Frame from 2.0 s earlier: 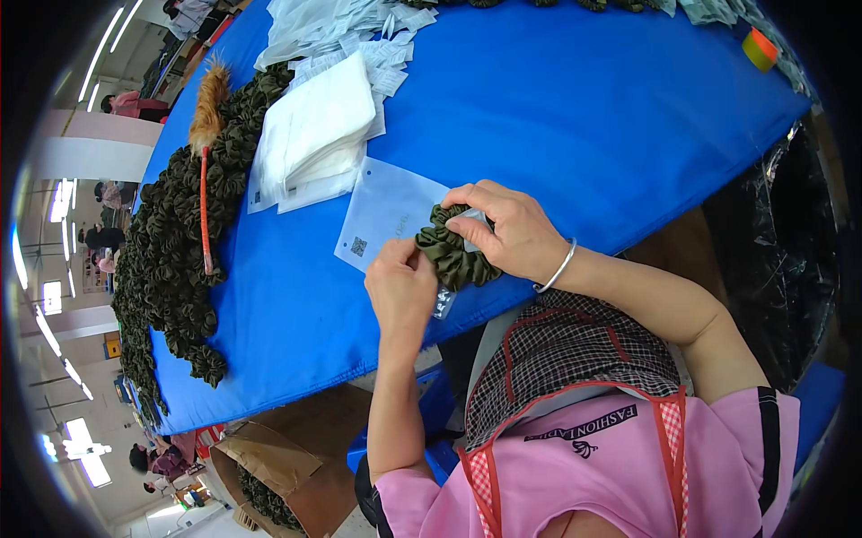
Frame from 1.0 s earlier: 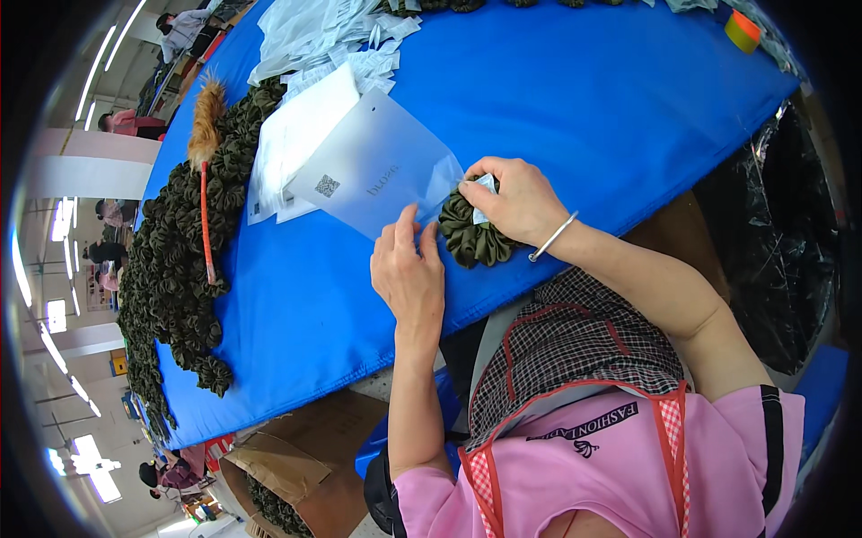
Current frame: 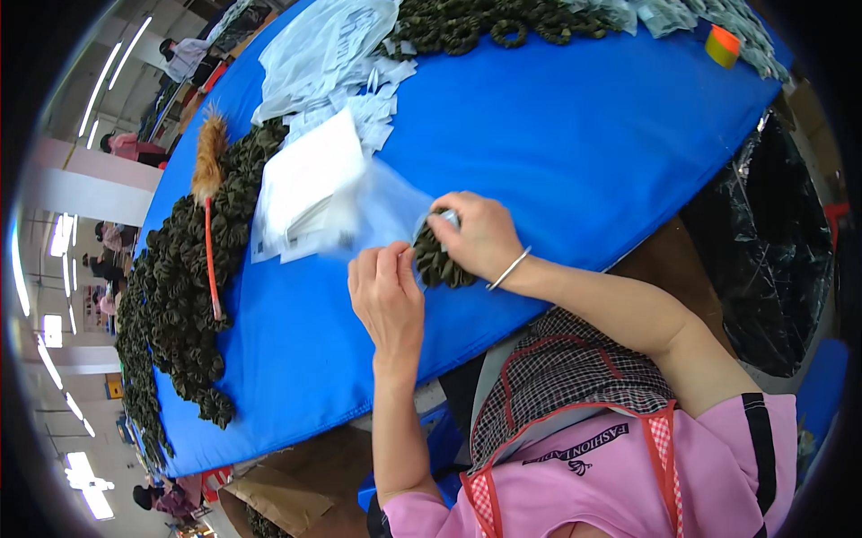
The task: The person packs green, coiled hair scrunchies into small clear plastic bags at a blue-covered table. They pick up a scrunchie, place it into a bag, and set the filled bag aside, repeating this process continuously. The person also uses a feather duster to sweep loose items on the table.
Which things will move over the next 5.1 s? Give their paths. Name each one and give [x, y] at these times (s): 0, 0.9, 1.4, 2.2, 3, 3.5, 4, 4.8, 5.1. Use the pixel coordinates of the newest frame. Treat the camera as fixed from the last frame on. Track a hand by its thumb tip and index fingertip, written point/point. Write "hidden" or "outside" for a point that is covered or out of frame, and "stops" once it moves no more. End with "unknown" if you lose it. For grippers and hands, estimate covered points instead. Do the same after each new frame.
green scrunchie with white tag: [442, 252] [431, 217] [444, 249] [402, 249] [422, 243] [428, 243] [452, 238] [460, 255] [462, 264]
clear plastic bag: [377, 213] [389, 224] [389, 253] [408, 256] [435, 261] [447, 253] [471, 262] [460, 255] [459, 262]
left hand: [405, 253]/[401, 247] [458, 259]/[450, 257] [449, 280]/[443, 273] [439, 293]/[398, 292] [433, 298]/[447, 298] [436, 298]/[459, 289] [446, 304]/[463, 302] [433, 301]/[443, 306] [432, 291]/[440, 314]
right hand: [435, 219]/[437, 208] [437, 183]/[447, 177] [436, 232]/[441, 241] [456, 272]/[445, 246] [482, 295]/[477, 280] [460, 332]/[459, 330] [745, 149]/[741, 147] [484, 248]/[494, 250] [476, 239]/[489, 238]

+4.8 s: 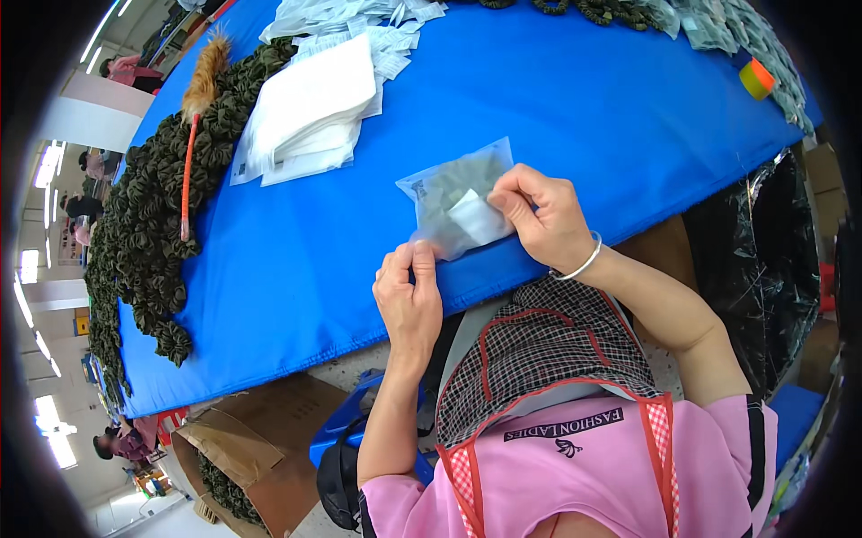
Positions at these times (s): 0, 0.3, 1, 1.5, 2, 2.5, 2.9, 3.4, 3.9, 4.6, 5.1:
green scrunchie with white tag: [461, 199] [460, 210] [558, 124] hidden hidden hidden hidden hidden hidden hidden hidden
clear plastic bag: [461, 199] [458, 208] [554, 129] hidden hidden hidden hidden hidden hidden hidden hidden
pile of thin green scrunchies: [586, 9] [586, 9] [586, 9] outside outside outside [504, 42] outside [435, 9] stops
left hand: [421, 246]/[430, 254] [422, 234]/[426, 262] [377, 254]/[375, 271] [369, 280]/[367, 291] [371, 303]/[369, 326] [374, 325]/[377, 353] [381, 315]/[373, 351] [388, 339]/[376, 363] [382, 327]/[372, 352] [390, 322]/[384, 345] [395, 300]/[396, 308]
right hand: [490, 195]/[499, 199] [482, 185]/[495, 187] [562, 110]/[559, 96] [616, 1]/[628, 17] outside outside outside outside outside outside outside

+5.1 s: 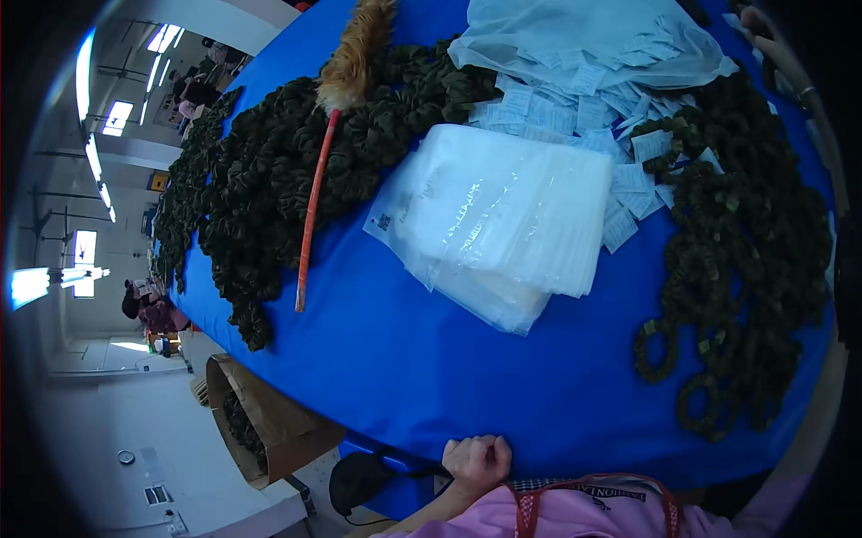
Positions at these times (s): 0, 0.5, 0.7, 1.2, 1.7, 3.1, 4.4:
feather duster with orange handle: [337, 108] [337, 108] [332, 127] [487, 39] [460, 83] [551, 219] outside
pile of large green scrunchies: [290, 175] [290, 175] [290, 175] [288, 181] [292, 188] [275, 240] [308, 223]
left hand: [493, 440]/[492, 451] [310, 302]/[290, 291] [352, 273]/[361, 271] [235, 207]/[217, 210] [279, 220]/[266, 217] [259, 326]/[256, 324] [258, 328]/[254, 330]
right hand: [731, 38]/[716, 25] [593, 420]/[576, 387] [433, 340]/[449, 289] [484, 57]/[492, 44] [453, 94]/[437, 83] [607, 277]/[573, 240] [573, 2]/outside

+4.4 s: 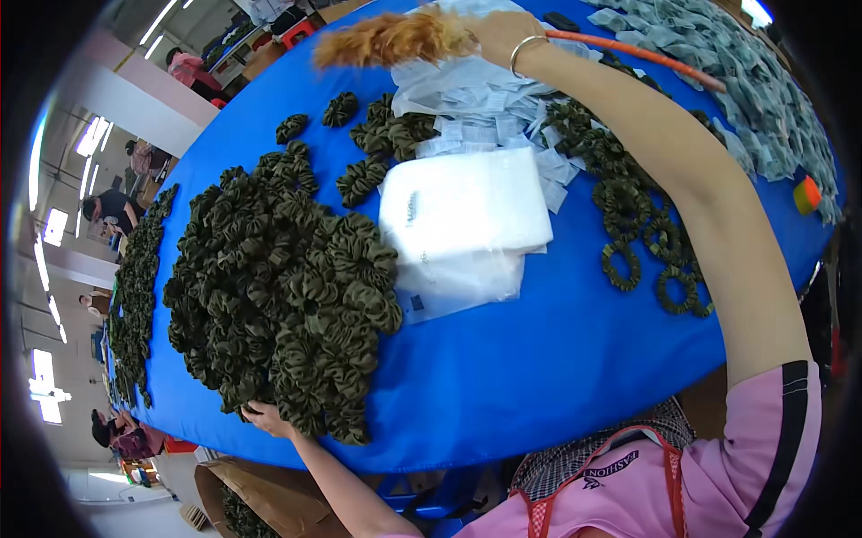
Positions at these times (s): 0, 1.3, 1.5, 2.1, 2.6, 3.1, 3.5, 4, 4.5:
feather duster with orange handle: [478, 35] [443, 80] [458, 83] [464, 76] stops
small white tag: hidden hidden hidden hidden [606, 191] [634, 315] [620, 338] [627, 336] [624, 374]
thin green scrunchie: hidden hidden hidden hidden [613, 266] [612, 314] [615, 338] [626, 338] [621, 376]
large green scrunchie: hidden hidden hidden hidden hidden hidden hidden [363, 293] [596, 352]
left hand: [246, 400]/[241, 406] [255, 394]/[247, 399] [249, 397]/[245, 401] [481, 391]/[466, 379] [550, 349]/[541, 336] [608, 303]/[598, 300] [516, 292]/[496, 281] [385, 298]/[350, 289] [566, 363]/[554, 337]
right hand: [487, 45]/[478, 33] [467, 73]/[452, 66] [501, 57]/[478, 41] [580, 257]/[575, 246] [607, 193]/[603, 179] [634, 315]/[633, 308] [612, 334]/[609, 317] [625, 328]/[624, 314] [620, 366]/[620, 346]

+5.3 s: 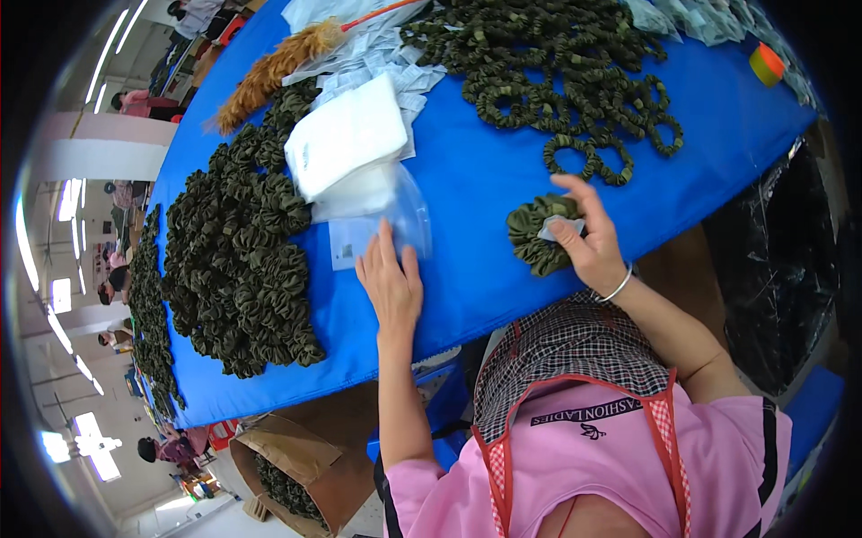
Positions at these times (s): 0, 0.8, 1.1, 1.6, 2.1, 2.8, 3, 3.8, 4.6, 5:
small white tag: [558, 229] hidden hidden hidden hidden hidden [488, 203] [468, 226] [478, 224] [479, 213]
large green scrunchie: [543, 234] [479, 276] [479, 284] [488, 249] [497, 203] [487, 198] [462, 205] [461, 211] [474, 207] [477, 196]
clear plastic bag: [380, 222] [418, 256] [414, 247] [441, 179] [457, 197] [490, 202] [460, 208] [465, 226] [482, 223] [489, 211]
left hand: [403, 250]/[378, 224] [451, 278]/[449, 274] [431, 253]/[430, 257] [464, 262]/[423, 245] [512, 250]/[474, 232] [537, 260]/[486, 235] [526, 259]/[485, 226] [455, 254]/[445, 253] [466, 272]/[481, 273] [470, 260]/[488, 266]
right hand: [550, 222]/[552, 184] [475, 259]/[466, 244] [476, 266]/[457, 243] [489, 214]/[482, 203] [497, 176]/[501, 151] [494, 214]/[507, 154] [503, 230]/[493, 173] [498, 221]/[484, 200] [504, 289]/[505, 284] [497, 292]/[499, 290]

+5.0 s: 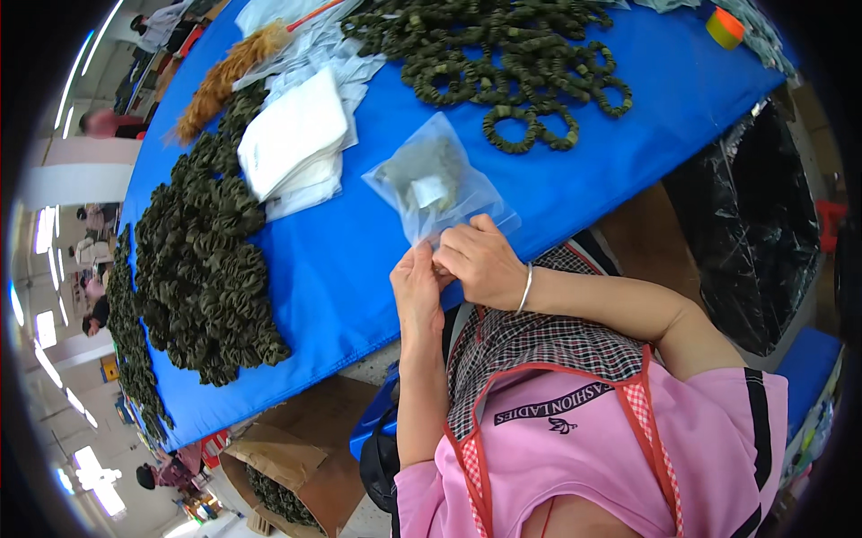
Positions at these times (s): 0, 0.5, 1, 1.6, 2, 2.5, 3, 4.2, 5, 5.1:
small white tag: [427, 191] [443, 194] [458, 192] [472, 218] hidden hidden hidden hidden hidden hidden
large green scrunchie: [423, 175] [443, 175] [451, 176] [458, 201] [533, 16] hidden hidden hidden hidden hidden
clear plastic bag: [436, 188] [461, 196] [456, 184] [455, 202] [533, 19] hidden hidden hidden hidden hidden
small white tag: hidden hidden hidden hidden hidden hidden [453, 84] [425, 246] [465, 189] [478, 173]
large green scrunchie: hidden hidden hidden hidden hidden hidden hidden [416, 252] [457, 194] [468, 180]
clear plastic bag: hidden hidden hidden hidden hidden hidden hidden hidden [324, 190] [361, 190]
left hand: [422, 239]/[441, 244] [442, 242]/[449, 243] [443, 242]/[441, 227] [428, 223]/[431, 247] [420, 230]/[404, 231] [423, 236]/[414, 235] [432, 230]/[425, 229] [394, 241]/[398, 226] [367, 193]/[347, 179] [414, 220]/[391, 198]
right hand: [451, 268]/[452, 266] [754, 154]/[749, 153] [522, 210]/[514, 208] [491, 176]/[507, 169] [573, 43]/[550, 43] [355, 100]/[357, 99] [457, 79]/[453, 80] [425, 233]/[415, 218] [453, 177]/[447, 163] [467, 159]/[462, 145]

